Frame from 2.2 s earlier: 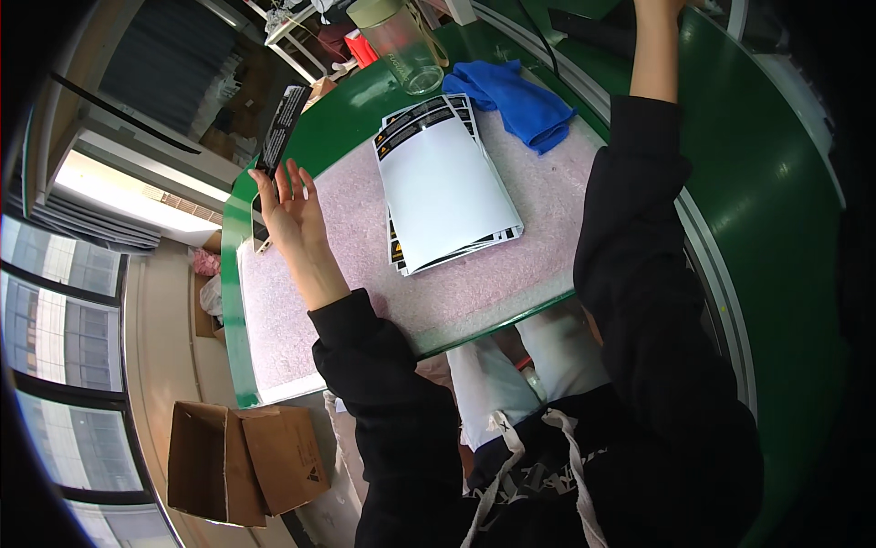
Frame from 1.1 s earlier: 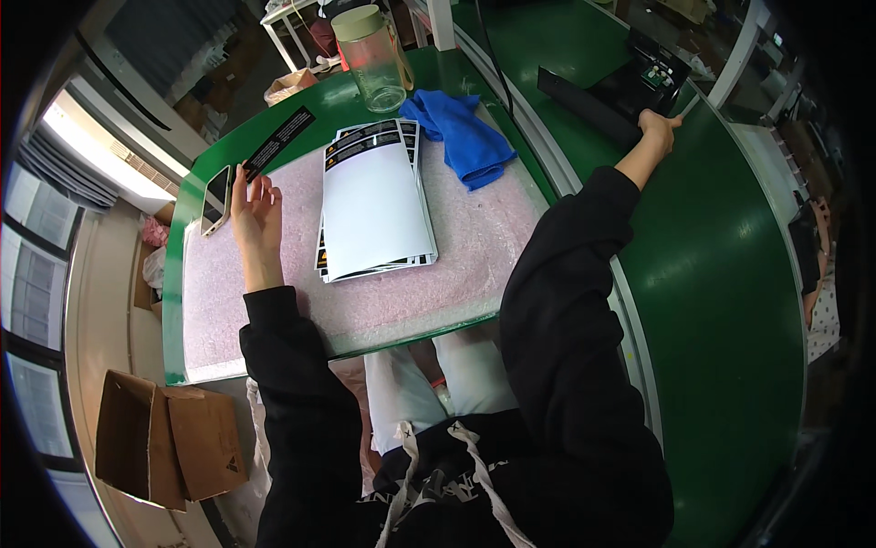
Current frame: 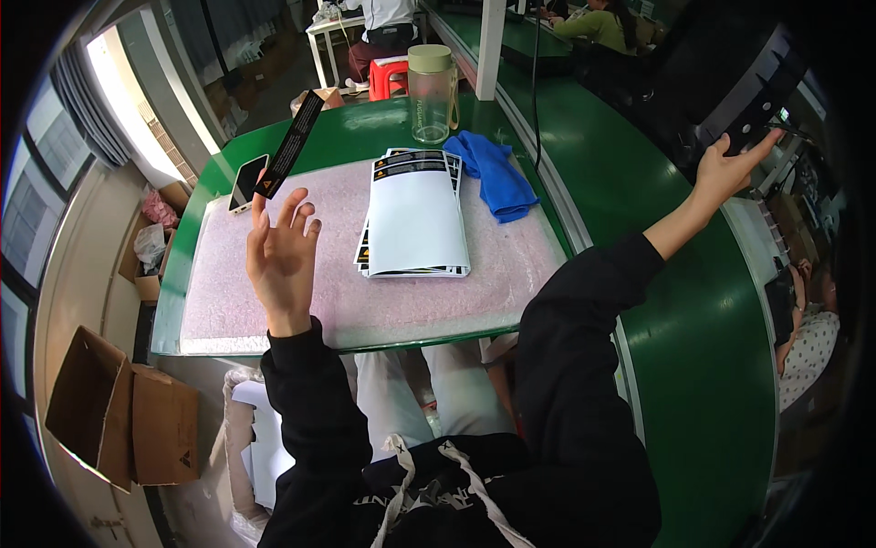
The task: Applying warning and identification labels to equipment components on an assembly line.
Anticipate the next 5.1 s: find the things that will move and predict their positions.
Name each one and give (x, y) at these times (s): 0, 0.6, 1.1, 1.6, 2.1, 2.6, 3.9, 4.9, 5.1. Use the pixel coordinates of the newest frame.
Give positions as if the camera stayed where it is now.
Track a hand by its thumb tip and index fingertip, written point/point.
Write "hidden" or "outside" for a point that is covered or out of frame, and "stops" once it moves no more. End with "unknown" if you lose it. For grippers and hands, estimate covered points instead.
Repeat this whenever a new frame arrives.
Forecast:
black plastic console housing: (712, 89) (150, 326) (266, 315) (375, 270) (359, 279) (361, 306) (343, 307) (380, 294) (382, 293)
black warning label strip: hidden (449, 55) (421, 164) (260, 327) (645, 222) (423, 341) (416, 330) (413, 321) (415, 320)
black warning label strip: (290, 144) (80, 358) (190, 182) (195, 237) (205, 232) (226, 233) (207, 243) stops
left hand: (256, 221)/(263, 183) (168, 366)/(110, 336) (269, 235)/(204, 216) (278, 310)/(204, 284) (274, 299)/(203, 275) (300, 317)/(221, 275) (327, 328)/(213, 281) (314, 326)/(206, 283) (315, 326)/(206, 284)
right hand: (724, 132)/(773, 132) (557, 110)/(505, 68) (520, 216)/(445, 180) (336, 337)/(278, 329) (639, 312)/(643, 265) (462, 335)/(471, 311) (440, 330)/(430, 280) (442, 306)/(448, 189) (450, 301)/(452, 195)

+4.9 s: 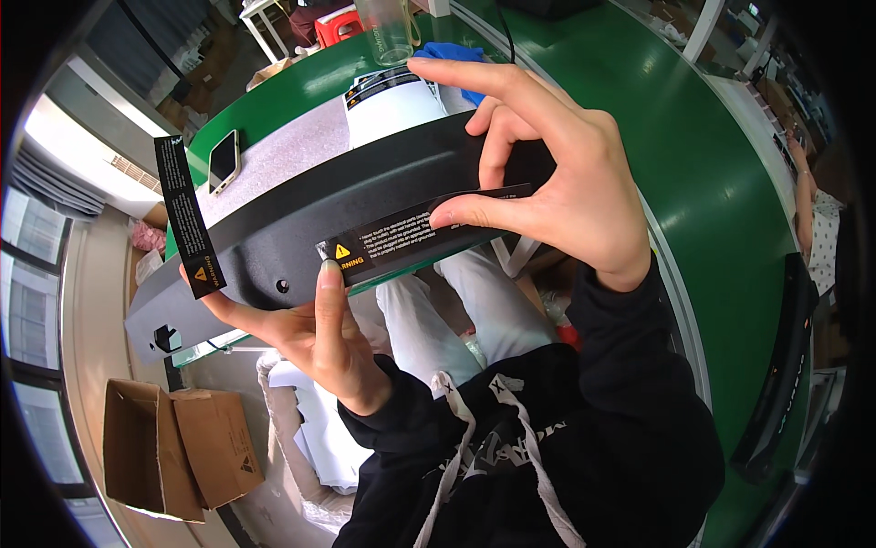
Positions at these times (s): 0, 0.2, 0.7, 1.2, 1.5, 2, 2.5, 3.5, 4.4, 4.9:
black plastic console housing: (376, 199) (379, 196) (389, 189) (418, 201) (407, 203) (499, 182) (726, 134) (751, 231) hidden hidden
black plastic console housing: (550, 7) (550, 7) (550, 7) (550, 7) (550, 7) (550, 7) (550, 7) (550, 7) (605, 41) (610, 48)
black warning label strip: (422, 229) (424, 227) (434, 219) (412, 236) (426, 233) (624, 368) (704, 115) hidden hidden hidden
black warning label strip: (186, 216) (186, 216) (181, 224) (179, 240) (183, 266) (134, 120) outside (440, 216) (662, 38) (656, 58)
left hand: (319, 269)/(198, 265) (320, 269)/(198, 266) (313, 274)/(194, 282) (318, 267)/(202, 276) (319, 260)/(203, 291) (596, 296)/(150, 218) (532, 78)/outside (401, 265)/(418, 229) (310, 85)/(267, 54) (322, 116)/(303, 92)
right hand: (449, 207)/(422, 74) (456, 200)/(428, 77) (407, 295)/(378, 255) (550, 206)/(565, 151) (491, 258)/(450, 230) (721, 253)/(688, 189) (767, 206)/(744, 208) (466, 208)/(458, 194) (641, 43)/(665, 49) (629, 61)/(653, 71)

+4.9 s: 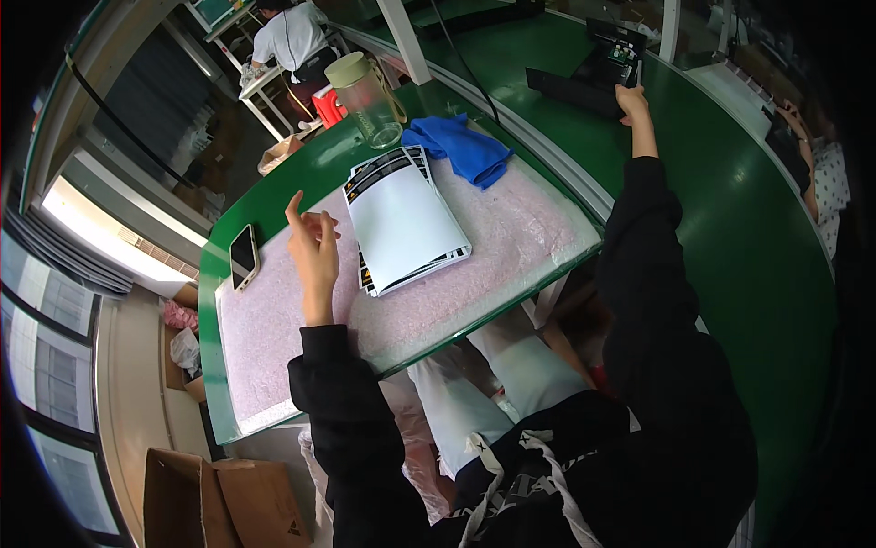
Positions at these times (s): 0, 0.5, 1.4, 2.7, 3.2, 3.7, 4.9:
black plastic console housing: (591, 78) (597, 95) (571, 36) (363, 230) (342, 264) (311, 337) (346, 317)
black warning label strip: (638, 73) (642, 69) hidden (239, 344) (505, 146) (370, 330) (403, 340)
left hand: (327, 215)/(305, 194) (338, 225)/(311, 199) (329, 226)/(297, 201) (270, 348)/(270, 321) (253, 357)/(270, 334) (302, 382)/(304, 358) (327, 379)/(285, 358)
right hand: (614, 86)/(639, 88) (629, 99)/(653, 82) (623, 28)/outside (334, 328)/(254, 375) (530, 220)/(526, 164) (406, 301)/(407, 262) (410, 354)/(404, 325)

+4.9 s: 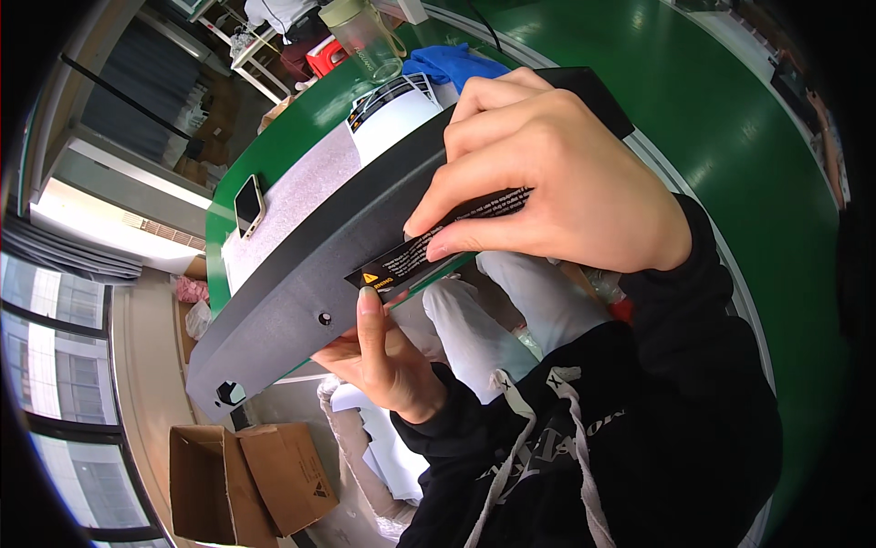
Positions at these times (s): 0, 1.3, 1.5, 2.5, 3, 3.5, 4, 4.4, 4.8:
black plastic console housing: (370, 233) (430, 211) (431, 211) (447, 183) (438, 191) (485, 217) (705, 123) (753, 124) (755, 147)
black warning label strip: (438, 240) (449, 235) (449, 233) (442, 224) (437, 230) (541, 268) (695, 226) (739, 99) hidden
white label backing sheet: (394, 116) (394, 116) (394, 116) (394, 116) (394, 116) (394, 116) (394, 116) (394, 116) (412, 134)
black warning label strip: (365, 92) (365, 92) (365, 92) (365, 92) (365, 92) (365, 92) (365, 92) (357, 101) (351, 108)
black warning label strip: (370, 100) (370, 100) (370, 100) (370, 100) (370, 100) (370, 100) (370, 100) (360, 110) (354, 117)
left hand: (354, 296)/(306, 282) (378, 304)/(304, 285) (379, 303)/(301, 284) (363, 297)/(296, 278) (364, 311)/(325, 284) (411, 319)/(327, 288) (658, 85)/outside (400, 81)/(393, 87) (394, 154)/(368, 154)
right hand: (449, 249)/(442, 213) (482, 199)/(442, 112) (485, 201)/(443, 110) (522, 118)/(512, 47) (536, 208)/(499, 172) (703, 159)/(672, 118) (778, 236)/(733, 208) (801, 195)/(776, 221) (768, 139)/(783, 182)

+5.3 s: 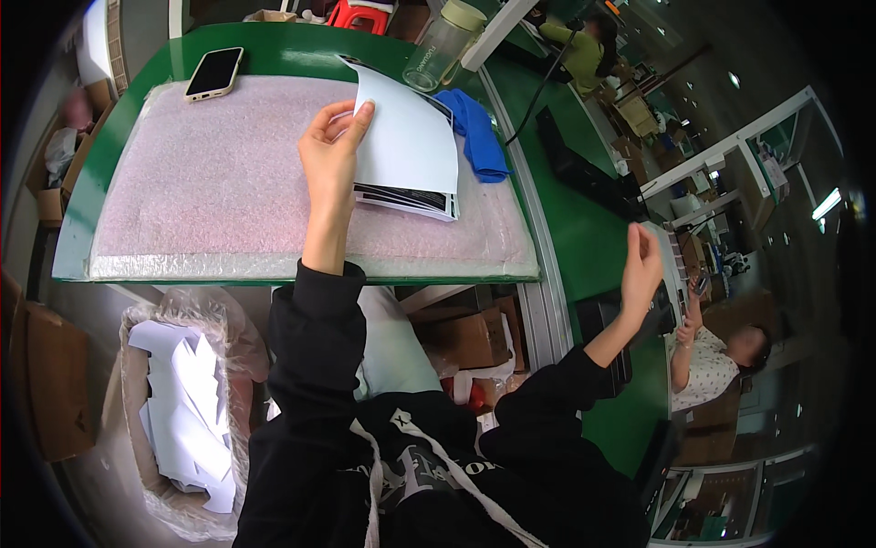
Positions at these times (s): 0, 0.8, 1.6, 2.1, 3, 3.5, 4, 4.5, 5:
white label backing sheet: (404, 134) (415, 128) (383, 204) (364, 266) (323, 310) (190, 367) (208, 412) stops
black warning label strip: (398, 92) (387, 81) (490, 260) (490, 337) (363, 353) (585, 270) (561, 243) (397, 211) (402, 202)
black warning label strip: (404, 102) (408, 94) hidden hidden (450, 343) (579, 289) (557, 264) (504, 308) (464, 338)
left hand: (370, 110)/(356, 107) (337, 108)/(337, 98) (477, 265)/(471, 263) (453, 349)/(475, 359) (395, 391)/(426, 358) (127, 396)/(123, 383) (174, 424)/(176, 422) (428, 402)/(386, 285) (402, 343)/(359, 275)
right hand: (630, 231)/(632, 233) (410, 157)/(417, 121) (504, 297)/(525, 245) (503, 372)/(526, 331) (442, 391)/(462, 367) (524, 241)/(539, 229) (500, 242)/(521, 232) (440, 328)/(452, 311) (459, 326)/(470, 318)

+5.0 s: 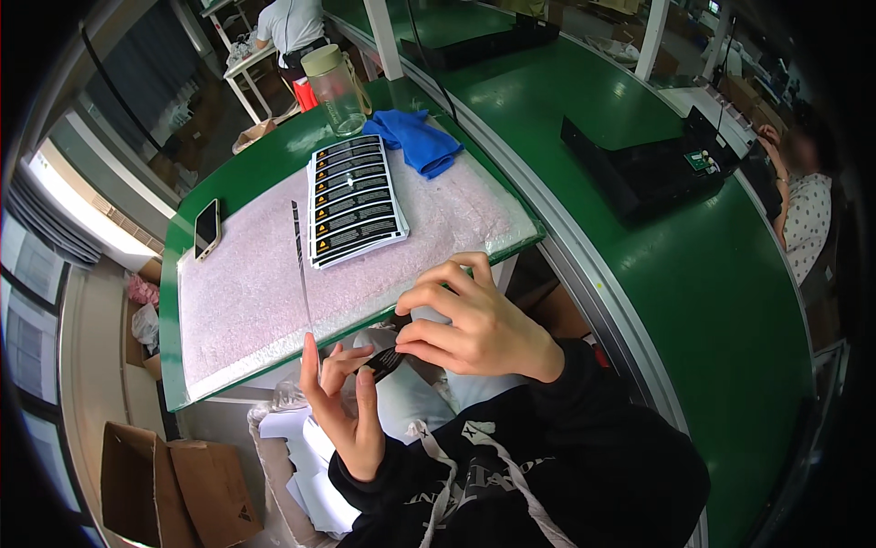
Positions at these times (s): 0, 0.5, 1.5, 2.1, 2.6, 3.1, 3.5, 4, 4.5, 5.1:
black plastic console housing: (650, 171) (657, 183) outside (283, 259) (256, 288) (249, 292) (252, 286) (270, 274) (279, 271) (322, 248)
black warning label strip: (300, 267) (243, 303) (168, 398) (131, 297) (164, 277) (169, 264) (168, 261) stops
black warning label strip: (386, 359) (414, 280) outside (262, 360) (329, 277) (333, 287) (333, 286) (347, 275) (346, 275) (396, 254)
left hand: (369, 375)/(299, 335) (322, 373)/(267, 345) (292, 414)/(214, 411) (215, 310)/(162, 305) (267, 330)/(196, 299) (280, 319)/(196, 287) (291, 309)/(203, 284) (280, 305)/(192, 289) (277, 304)/(192, 283) (272, 314)/(198, 299)
right hand: (417, 342)/(416, 331) (703, 177)/(739, 173) (596, 68)/outside (333, 293)/(270, 332) (324, 266)/(340, 252) (324, 275)/(340, 262) (332, 276)/(340, 261) (374, 258)/(344, 211) (372, 264)/(349, 215) (289, 313)/(278, 251)

